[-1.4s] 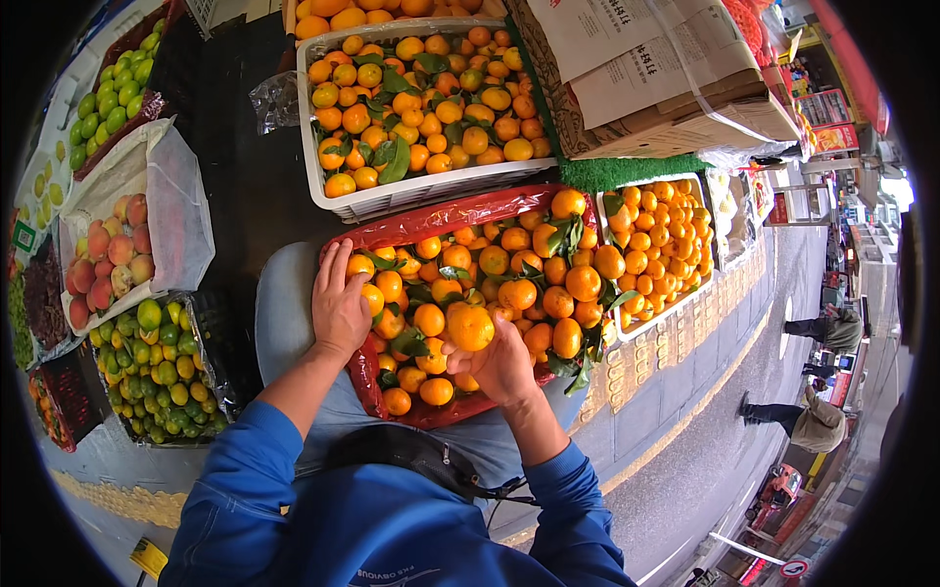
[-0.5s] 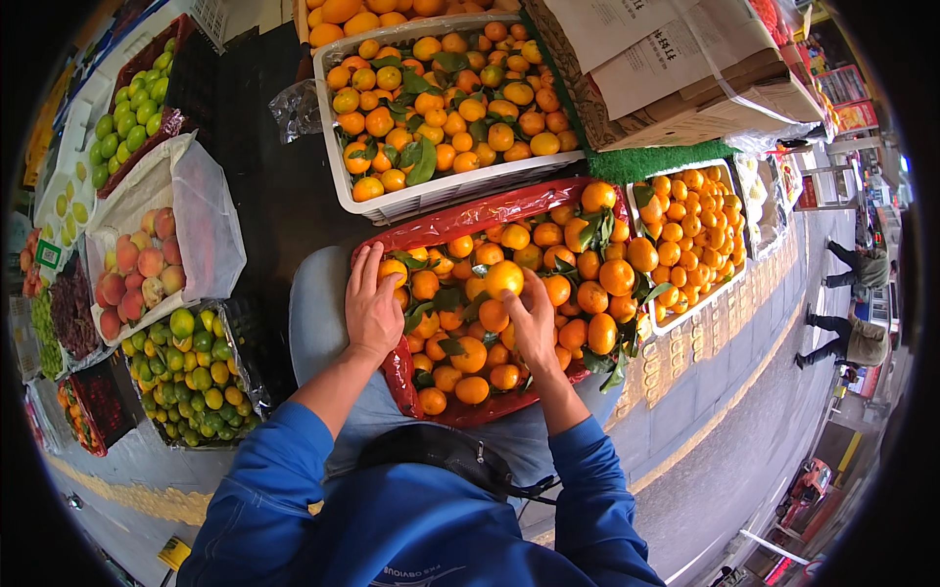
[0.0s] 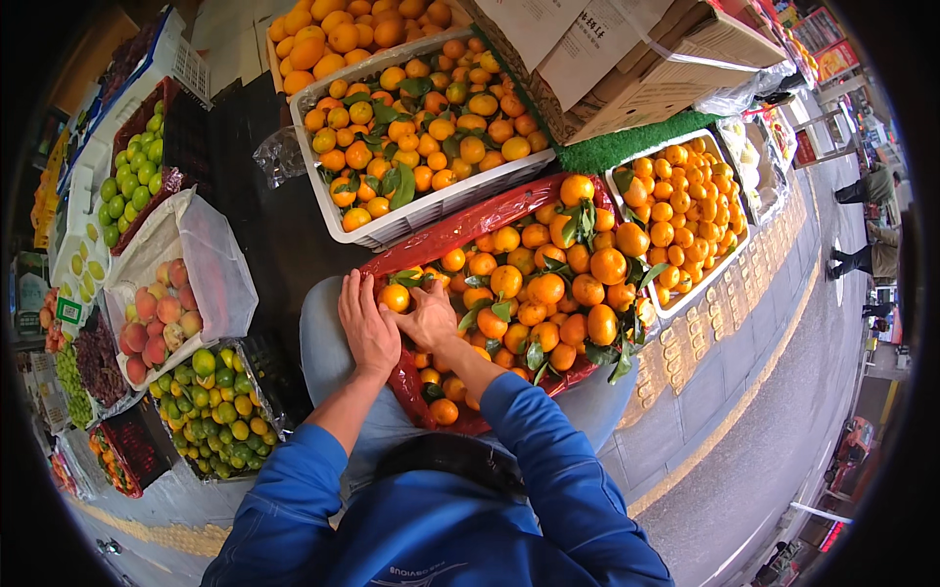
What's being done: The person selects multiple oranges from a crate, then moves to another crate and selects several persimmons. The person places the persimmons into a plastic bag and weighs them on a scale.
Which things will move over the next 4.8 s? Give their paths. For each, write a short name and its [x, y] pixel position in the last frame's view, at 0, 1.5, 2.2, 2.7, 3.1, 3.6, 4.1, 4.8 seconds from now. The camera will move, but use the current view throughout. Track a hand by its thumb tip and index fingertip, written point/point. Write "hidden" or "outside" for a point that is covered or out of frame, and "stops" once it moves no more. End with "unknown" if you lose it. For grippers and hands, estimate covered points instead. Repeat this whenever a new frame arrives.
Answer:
yellowish tangerine with a leaf: hidden [510, 312] [517, 316] [519, 297] [547, 289] stops
glossy orange tangerine: hidden hidden hidden hidden hidden [427, 304] [485, 319] [504, 281]
right hand: [387, 311]/[411, 292] [501, 324]/[503, 287] [539, 290]/[501, 290] [519, 287]/[515, 273] [462, 276]/[467, 260] [429, 307]/[425, 282] [480, 342]/[473, 293] [386, 307]/[399, 278]

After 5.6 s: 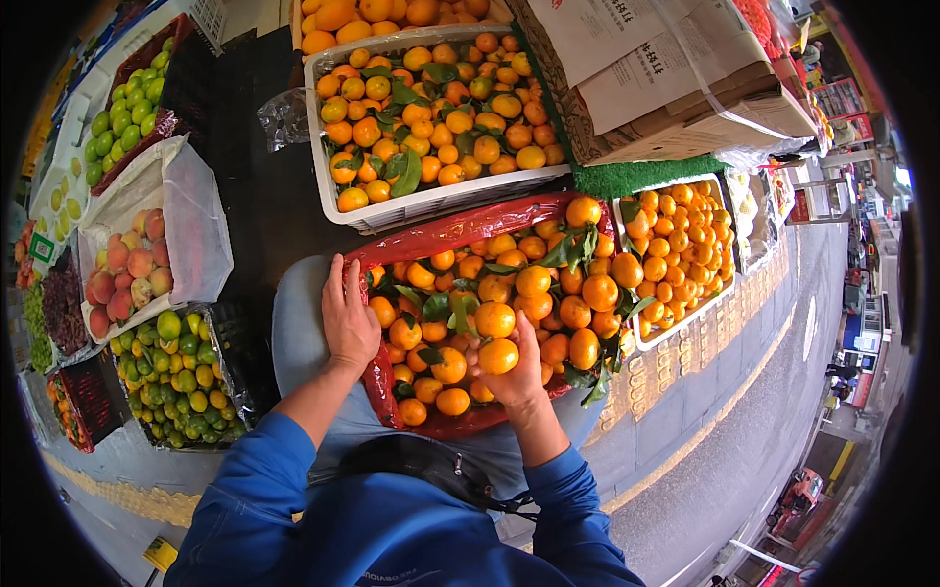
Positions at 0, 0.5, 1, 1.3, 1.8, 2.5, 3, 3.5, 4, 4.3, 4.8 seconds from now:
round orange tangerine: [498, 355] [501, 324] [506, 320] [506, 320] [506, 320] hidden hidden hidden hidden hidden hidden
bright orange tangerine: [380, 311] [380, 311] [381, 305] [430, 309] [435, 329] [475, 315] [661, 221] stops
right hand: [525, 311]/[483, 316] [496, 329]/[510, 316] [383, 318]/[382, 297] [425, 333]/[431, 281] [413, 354]/[422, 302] [488, 318]/[473, 285] [653, 216]/[678, 222] [399, 305]/[400, 303] [430, 329]/[420, 297] [465, 331]/[457, 287] [477, 375]/[475, 330]

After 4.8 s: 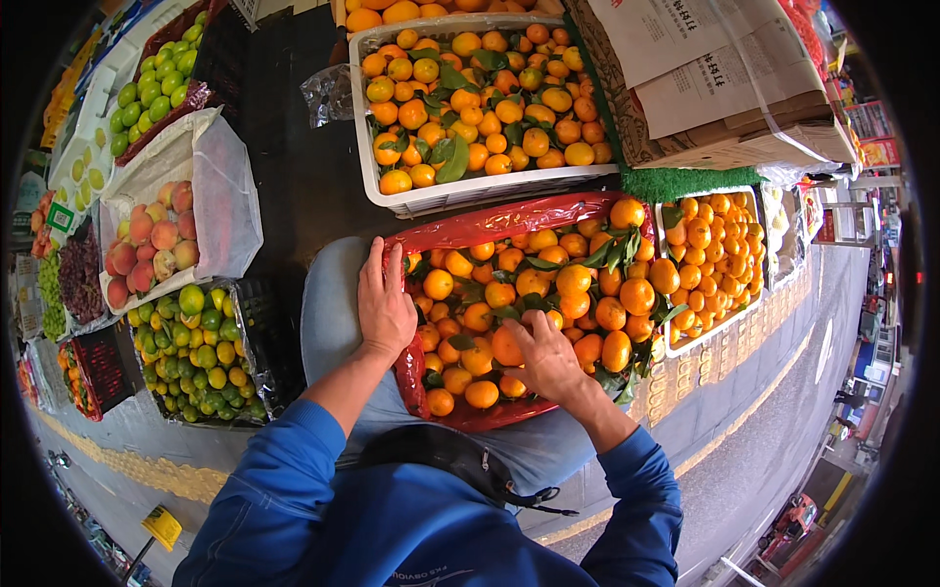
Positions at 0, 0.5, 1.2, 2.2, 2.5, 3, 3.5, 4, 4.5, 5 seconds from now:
large deep-orange tangerine with leaves: [508, 345] [513, 355] [557, 340] [585, 296] [589, 317] [600, 303] stops
orange tangerine with a stem: hidden hidden hidden hidden hidden hidden hidden [518, 324] [499, 317] [494, 310]
right hand: [509, 370]/[511, 324] [491, 382]/[520, 324] [553, 325]/[546, 306] [627, 292]/[587, 277] [610, 306]/[604, 295] [419, 357]/[420, 338] [435, 374]/[431, 345] [520, 320]/[513, 304] [480, 346]/[504, 289] [475, 333]/[498, 286]

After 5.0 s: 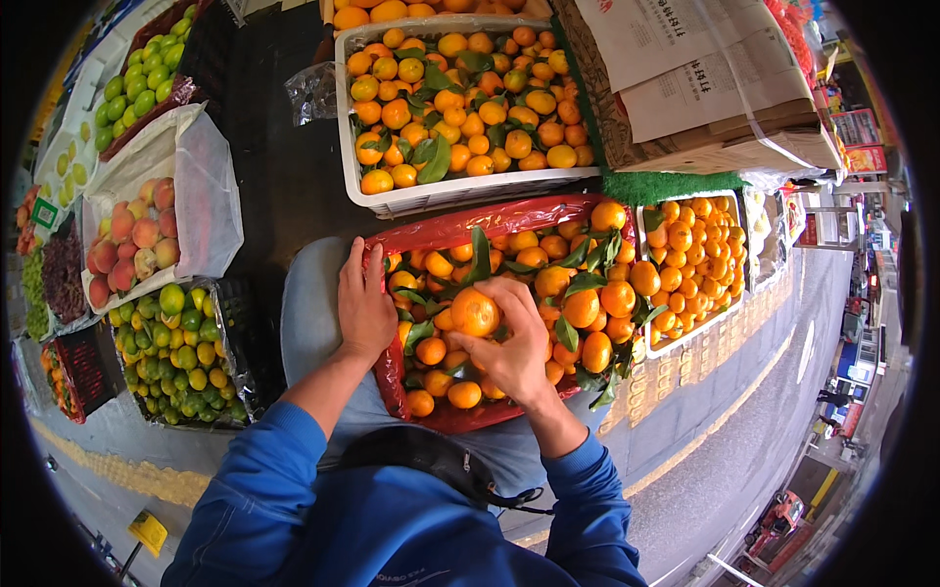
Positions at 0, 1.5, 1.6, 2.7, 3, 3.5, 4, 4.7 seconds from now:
orange tangerine with a stem: [474, 311] [478, 247] stops
smooth orange tangerine: hidden hidden hidden [444, 327] [447, 330] [459, 340] [461, 321] [330, 308]
left hand: [377, 293]/[376, 247] [380, 291]/[378, 245] [380, 292]/[378, 246] [377, 288]/[377, 246] [377, 290]/[377, 246] [379, 289]/[377, 245] [388, 284]/[378, 245] [346, 311]/[334, 287]
right hand: [455, 334]/[478, 287] [408, 362]/[407, 348] [410, 360]/[413, 348] [431, 356]/[448, 295] [434, 355]/[454, 303] [491, 307]/[428, 322] [487, 296]/[440, 305] [405, 302]/[399, 270]

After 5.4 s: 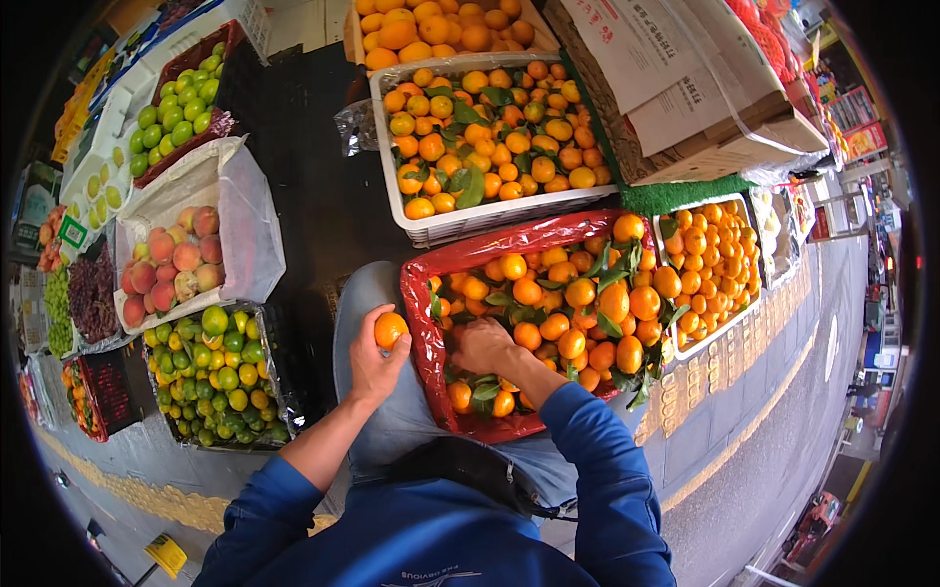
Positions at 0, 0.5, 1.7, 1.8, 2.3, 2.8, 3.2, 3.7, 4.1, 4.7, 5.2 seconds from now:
smooth orange tangerine: [391, 330] [397, 330] hidden hidden hidden [407, 334] [468, 340] [474, 338] [446, 326] [451, 328] [392, 319]
large yellow-orange tangerine: hidden hidden hidden hidden hidden [520, 293] [521, 322] [529, 323] [644, 257] [680, 215] [679, 215]
left hand: [408, 335]/[390, 308] [415, 337]/[397, 309] [449, 334]/[432, 312] [450, 331]/[433, 311] [455, 336]/[434, 308] [420, 332]/[418, 310] [501, 352]/[491, 307] [499, 347]/[490, 310] [462, 335]/[458, 306] [464, 332]/[459, 307] [395, 301]/[401, 297]
right hand: [459, 346]/[464, 339] [455, 333]/[458, 326] [406, 298]/[400, 275] [407, 298]/[401, 275] [417, 299]/[409, 271] [518, 321]/[522, 272] [509, 362]/[544, 295] [524, 354]/[552, 308] [632, 272]/[655, 256] [670, 218]/[690, 211] [447, 366]/[448, 351]

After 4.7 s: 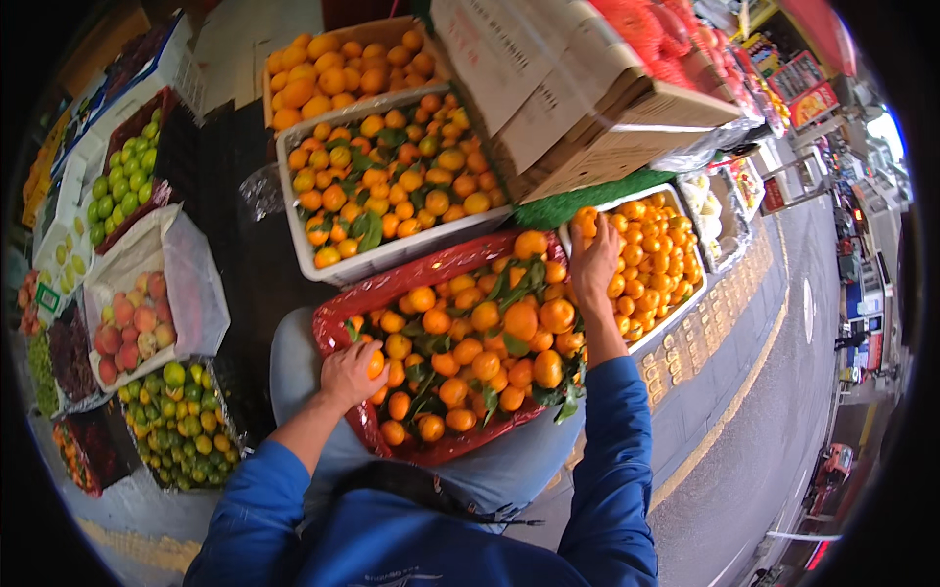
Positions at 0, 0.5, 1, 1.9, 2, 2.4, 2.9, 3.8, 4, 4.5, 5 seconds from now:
smooth orange tangerine: [373, 362] [316, 360] [312, 375] [312, 370] [312, 369] [332, 386] [351, 392] [310, 402] [312, 403] [329, 405] [341, 396]
yellow tangerine: hidden hidden hidden [391, 337] [387, 339] [392, 364] [377, 376] hidden hidden hidden hidden
orange tangerine with a dark leaf: hidden hidden hidden hidden hidden hidden hidden hidden [373, 331] [387, 374] [367, 382]
left hand: [386, 365]/[378, 342] [315, 344]/[322, 339] [290, 350]/[320, 358] [290, 347]/[318, 352] [292, 348]/[318, 352] [351, 385]/[353, 367] [382, 397]/[367, 356] [324, 394]/[326, 383] [326, 395]/[327, 384] [341, 400]/[340, 386] [370, 402]/[355, 366]
right hand: [576, 226]/[599, 215] [380, 398]/[380, 384] [386, 409]/[386, 396] [384, 344]/[396, 323] [385, 337]/[397, 324] [410, 335]/[377, 367] [383, 366]/[370, 361] [370, 347]/[365, 332] [370, 348]/[372, 326] [381, 398]/[394, 344] [377, 405]/[369, 363]

